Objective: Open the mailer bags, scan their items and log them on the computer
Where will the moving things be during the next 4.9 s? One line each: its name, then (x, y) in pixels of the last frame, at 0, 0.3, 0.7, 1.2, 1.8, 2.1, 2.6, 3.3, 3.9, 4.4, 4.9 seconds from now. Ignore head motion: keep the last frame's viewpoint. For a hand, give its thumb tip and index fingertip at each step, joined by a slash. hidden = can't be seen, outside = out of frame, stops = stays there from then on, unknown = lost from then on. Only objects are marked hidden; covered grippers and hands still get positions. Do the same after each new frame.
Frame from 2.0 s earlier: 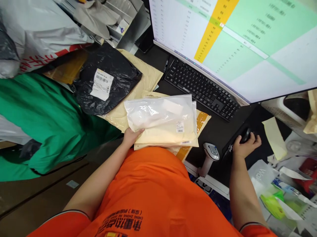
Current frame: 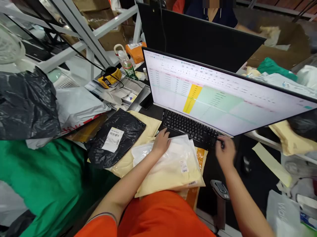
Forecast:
left hand: (168, 139)/(170, 133) (170, 130)/(173, 124) (174, 132)/(176, 125) stops
right hand: (217, 143)/(216, 139) (173, 140)/(171, 137) (177, 143)/(175, 141) (179, 133)/(179, 126) (181, 133)/(182, 127) (182, 133)/(183, 128) (186, 134)/(188, 131) (183, 127)/(185, 124) (185, 130)/(189, 125) (196, 131)/(202, 127) (195, 131)/(201, 128)

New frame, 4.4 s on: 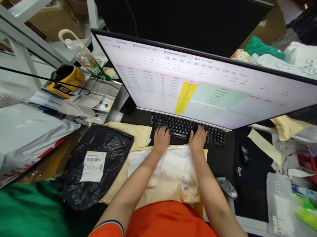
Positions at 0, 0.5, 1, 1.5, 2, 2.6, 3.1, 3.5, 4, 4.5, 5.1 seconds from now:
right hand: (193, 131)/(198, 125) (192, 132)/(197, 126) (192, 132)/(198, 125) (177, 137)/(179, 130) (178, 138)/(179, 131) (178, 139)/(179, 131) (178, 139)/(179, 131) (178, 139)/(179, 131) (183, 138)/(184, 132) (179, 132)/(180, 125) (177, 132)/(179, 125)

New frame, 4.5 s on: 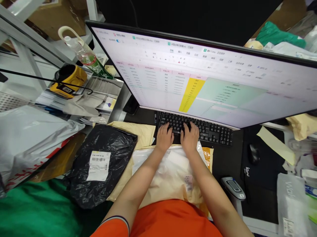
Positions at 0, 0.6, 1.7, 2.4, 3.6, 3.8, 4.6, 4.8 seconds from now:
right hand: (184, 131)/(184, 124) (182, 131)/(184, 123) (184, 131)/(185, 125) (183, 129)/(187, 121) (199, 129)/(203, 123) (198, 130)/(203, 123) (199, 130)/(203, 123) (201, 130)/(206, 123)

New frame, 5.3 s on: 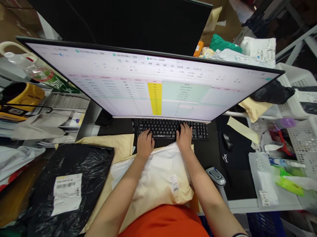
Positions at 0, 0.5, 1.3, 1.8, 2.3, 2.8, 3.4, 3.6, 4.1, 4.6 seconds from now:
right hand: (178, 131)/(180, 124) (174, 134)/(176, 127) (165, 138)/(166, 131) (161, 132)/(163, 125) (162, 133)/(164, 125) (163, 134)/(163, 125) (165, 134)/(165, 129) (162, 134)/(163, 127) (161, 134)/(163, 127) (164, 134)/(165, 126)

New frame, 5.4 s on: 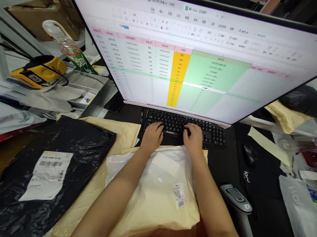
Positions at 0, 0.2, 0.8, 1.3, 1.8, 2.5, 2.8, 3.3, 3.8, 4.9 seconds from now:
right hand: (187, 130)/(184, 127) (224, 142)/(221, 138) (242, 155)/(246, 147) (243, 155)/(246, 147) (242, 155)/(246, 148) (243, 155)/(246, 148) (244, 155)/(249, 147) (244, 157)/(253, 148) (244, 158)/(255, 148) (242, 156)/(248, 149)

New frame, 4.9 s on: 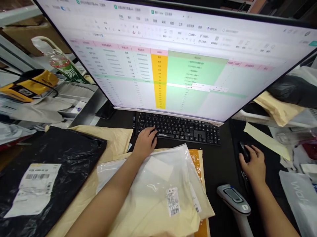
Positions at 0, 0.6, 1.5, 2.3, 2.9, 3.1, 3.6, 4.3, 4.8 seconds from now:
left hand: (155, 137)/(159, 131) (155, 137)/(159, 131) (155, 137)/(158, 131) (151, 134)/(151, 127) stops
right hand: (240, 154)/(245, 146) (240, 153)/(244, 145) (240, 153)/(245, 145) (179, 133)/(174, 127) (168, 135)/(167, 128) (167, 133)/(167, 126) (167, 133)/(167, 126) (190, 137)/(188, 131) (243, 154)/(250, 145)

